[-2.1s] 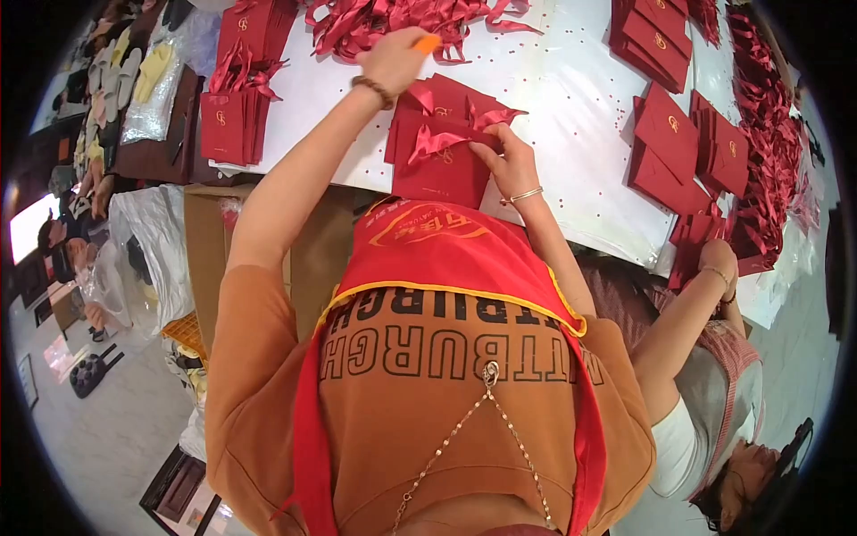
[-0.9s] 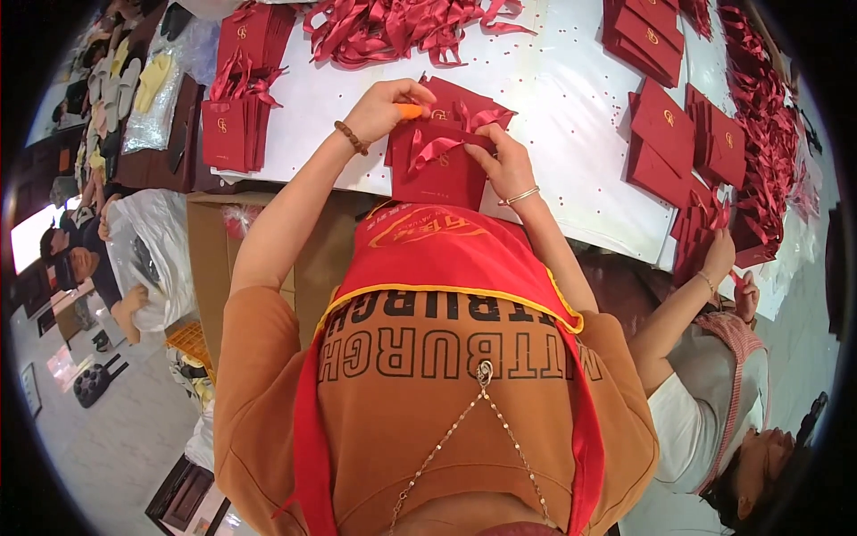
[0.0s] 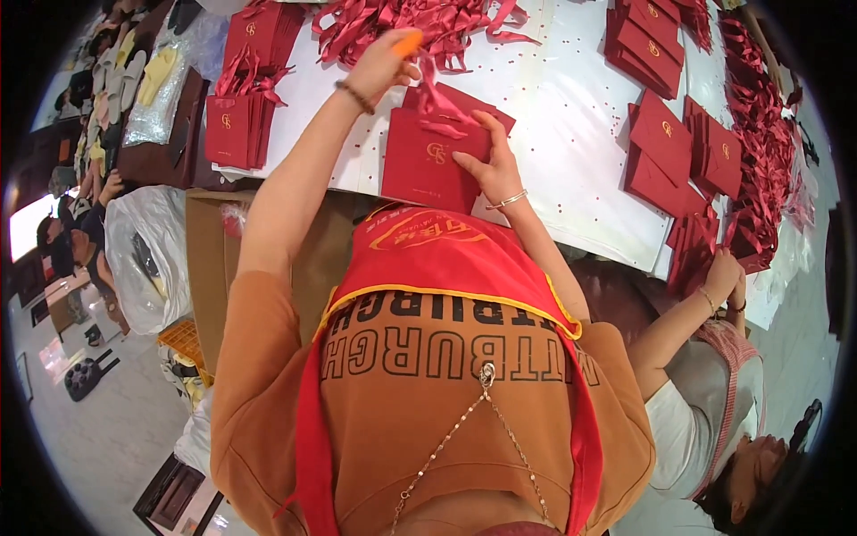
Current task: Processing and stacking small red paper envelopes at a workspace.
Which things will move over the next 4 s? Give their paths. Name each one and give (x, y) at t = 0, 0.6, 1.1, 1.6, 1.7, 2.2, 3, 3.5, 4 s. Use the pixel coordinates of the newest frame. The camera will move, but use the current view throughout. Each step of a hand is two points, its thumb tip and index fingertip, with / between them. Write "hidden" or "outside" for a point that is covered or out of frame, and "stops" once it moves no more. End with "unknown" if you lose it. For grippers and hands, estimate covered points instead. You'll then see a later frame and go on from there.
red paper bag with gold logo: (434, 159) (312, 130) (243, 130) (227, 129) stops
red paper bag with gold logo: hidden (431, 142) (431, 142) (431, 142) (431, 142) (431, 142) (431, 142) (431, 142) (442, 161)
red satin ribbon: (435, 105) (337, 77) (240, 75) (240, 75) (240, 75) (240, 75) hidden hidden hidden
left hand: (415, 39)/(424, 35) (290, 121)/(277, 86) (224, 122)/(216, 106) (331, 70)/(336, 56) (388, 72)/(388, 60) (382, 109)/(367, 107) (388, 61)/(387, 58) (408, 77)/(403, 71) (405, 62)/(405, 54)
right hand: (457, 156)/(475, 115) (421, 127)/(427, 104) (445, 132)/(447, 122) (461, 112)/(466, 95) (441, 121)/(454, 88) unknown

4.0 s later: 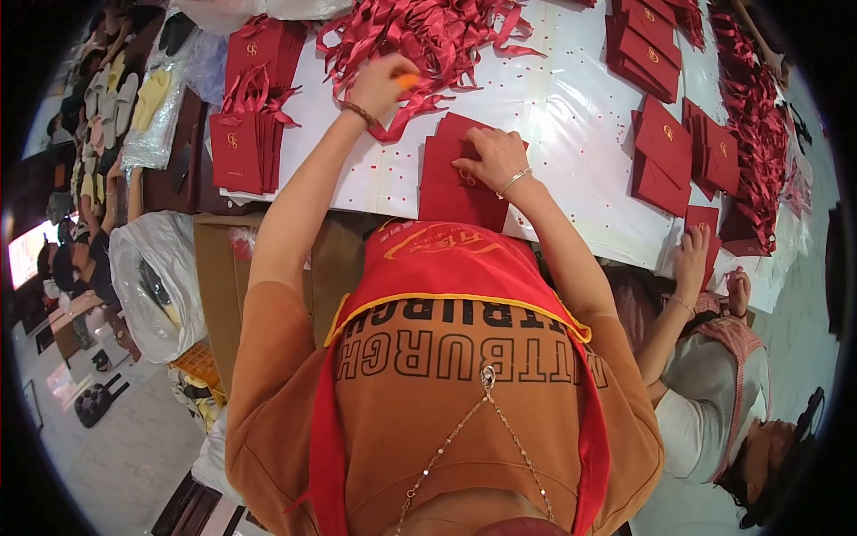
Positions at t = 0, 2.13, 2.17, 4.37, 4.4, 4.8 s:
red satin ribbon: (399, 118) (395, 136) (394, 136) (438, 164) (436, 165) (416, 159)
left hand: (417, 80)/(416, 71) (451, 149)/(452, 144) (452, 149)/(453, 143) (473, 128)/(480, 100) (477, 131)/(485, 103) (482, 154)/(485, 142)
right hand: (457, 162)/(471, 140) (462, 158)/(460, 144) (462, 158)/(460, 145) (496, 167)/(501, 150) stops

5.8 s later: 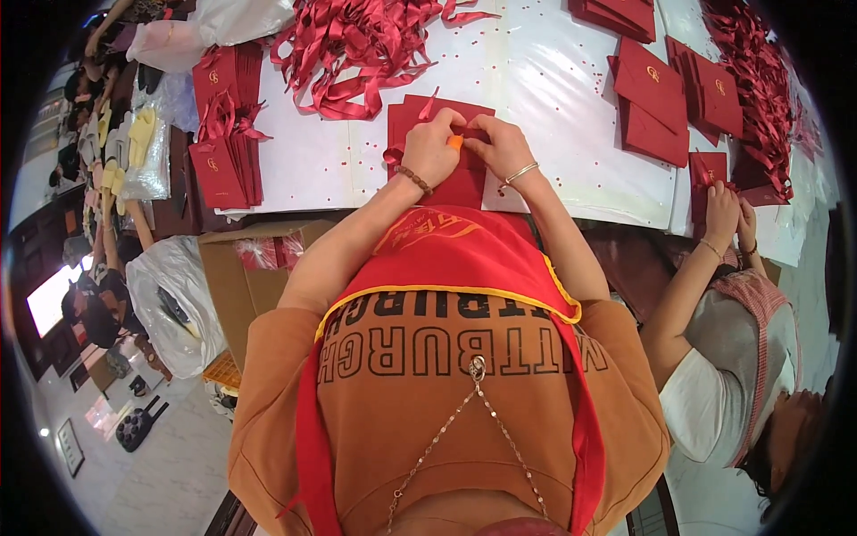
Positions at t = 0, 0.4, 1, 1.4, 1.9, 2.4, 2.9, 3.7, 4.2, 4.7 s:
red paper bag with gold logo: (443, 169) (443, 171) (435, 171) (433, 171) (432, 172) (428, 173) (418, 174) (458, 152) (450, 161) (455, 159)
red satin ribbon: (391, 157) (391, 159) (391, 162) (389, 159) (387, 170) (400, 152) (415, 138) (405, 88) (414, 95) (414, 95)
red satin ribbon: hidden hidden hidden hidden hidden hidden hidden hidden (337, 91) (318, 133)
left hand: (455, 135)/(457, 119) (456, 139)/(456, 123) (447, 126)/(434, 130) (446, 139)/(438, 141) (449, 125)/(448, 128) (432, 99)/(427, 98) (406, 60)/(410, 62) (414, 125)/(411, 119) (333, 50)/(329, 47) (379, 149)/(380, 139)
right hand: (467, 142)/(470, 129) (469, 146)/(471, 134) (464, 148)/(459, 138) (462, 147)/(456, 138) (452, 147)/(460, 138) (448, 149)/(456, 139) (443, 171)/(446, 137) (507, 107)/(509, 102) (443, 140)/(444, 134) (450, 127)/(442, 111)

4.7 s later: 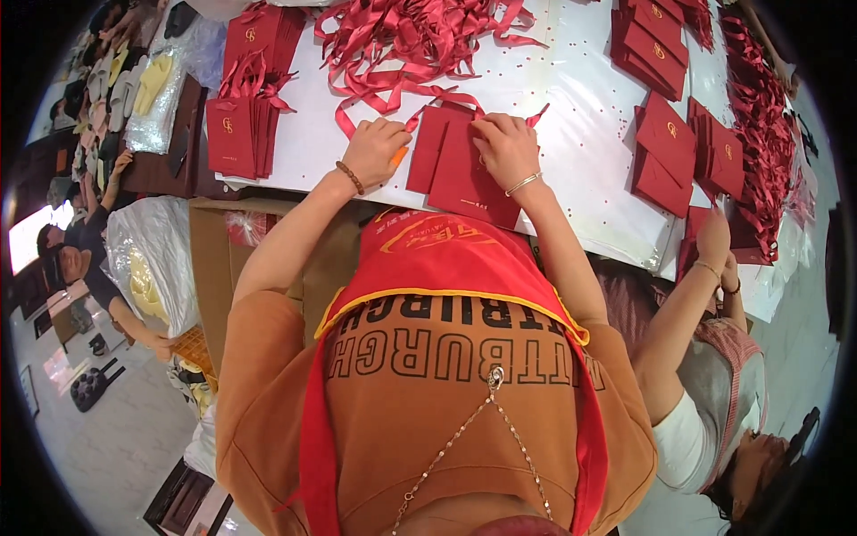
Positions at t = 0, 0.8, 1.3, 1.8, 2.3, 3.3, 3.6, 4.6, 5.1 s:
red satin ribbon: (348, 117) (365, 130) (365, 132) (369, 132) (370, 130) (408, 157) (406, 155) (429, 159) (441, 147)
left hand: (405, 147)/(408, 136) (458, 142)/(461, 140) (462, 138)/(460, 135) (460, 138)/(459, 133) (459, 139)/(449, 126) (459, 100)/(458, 104) (380, 99)/(369, 100) (449, 103)/(453, 98) (454, 112)/(457, 105)
right hand: (480, 141)/(477, 124) (478, 148)/(483, 128) (474, 147)/(479, 128) (471, 145)/(472, 127) (471, 148)/(475, 135) (464, 156)/(468, 143) (462, 143)/(468, 130) (450, 144)/(457, 129) (492, 156)/(496, 137)

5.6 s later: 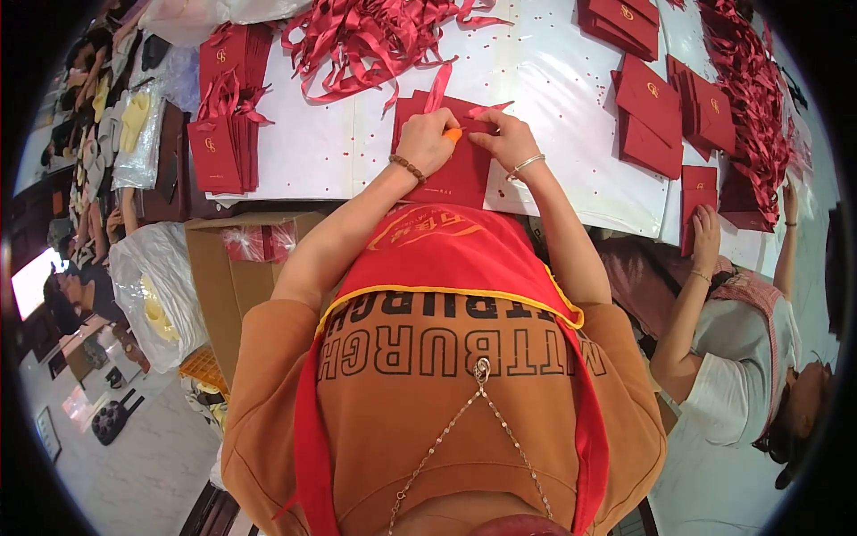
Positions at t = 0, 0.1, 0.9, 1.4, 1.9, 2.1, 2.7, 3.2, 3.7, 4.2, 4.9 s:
red paper bag with gold logo: (446, 165) (446, 165) (442, 164) (441, 165) (440, 164) (438, 166) (432, 164) (432, 165) (431, 164) (422, 158) (301, 151)
red satin ribbon: (435, 96) (436, 96) (436, 96) (431, 97) (430, 96) (428, 97) (429, 162) (417, 164) (419, 165) (415, 156) (319, 99)
left hand: (455, 129)/(453, 128) (456, 129)/(453, 128) (460, 130)/(462, 128) (450, 134)/(454, 124) (452, 135)/(454, 125) (456, 138)/(452, 132) (442, 133)/(440, 139) (428, 79)/(433, 86) (436, 93)/(434, 98) (441, 87)/(433, 89) (291, 116)/(267, 104)
right hand: (472, 137)/(474, 118) (473, 137)/(475, 118) (468, 138)/(473, 121) (466, 138)/(469, 122) (465, 143)/(468, 129) (463, 149)/(465, 135) (454, 147)/(455, 137) (457, 149)/(461, 137) (456, 149)/(459, 134) (452, 148)/(467, 101) (404, 125)/(407, 97)

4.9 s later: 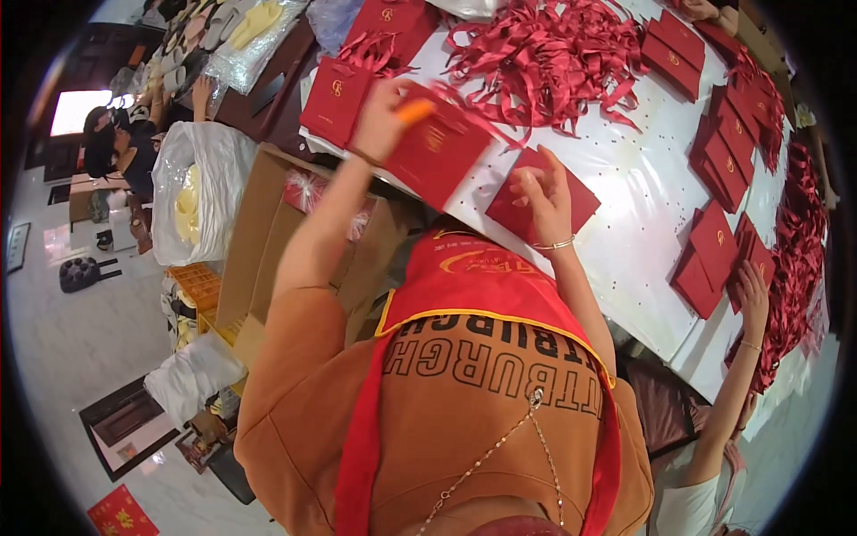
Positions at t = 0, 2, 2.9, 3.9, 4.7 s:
red paper bag with gold logo: (428, 146) (340, 98) stops
red paper bag with gold logo: (536, 202) (535, 216) (539, 222) stops
red satin ribbon: (459, 107) (370, 52) stops
red satin ribbon: hidden (488, 173) (468, 150) (510, 194) (479, 183)
left hand: (432, 109)/(413, 85) (507, 168)/(515, 168) (528, 186)/(516, 190) (536, 171)/(528, 162) (533, 189)/(520, 184)
right hand: (528, 174)/(538, 150) (535, 188)/(545, 167) (537, 193)/(542, 174) (536, 196)/(547, 182) (531, 205)/(548, 197)

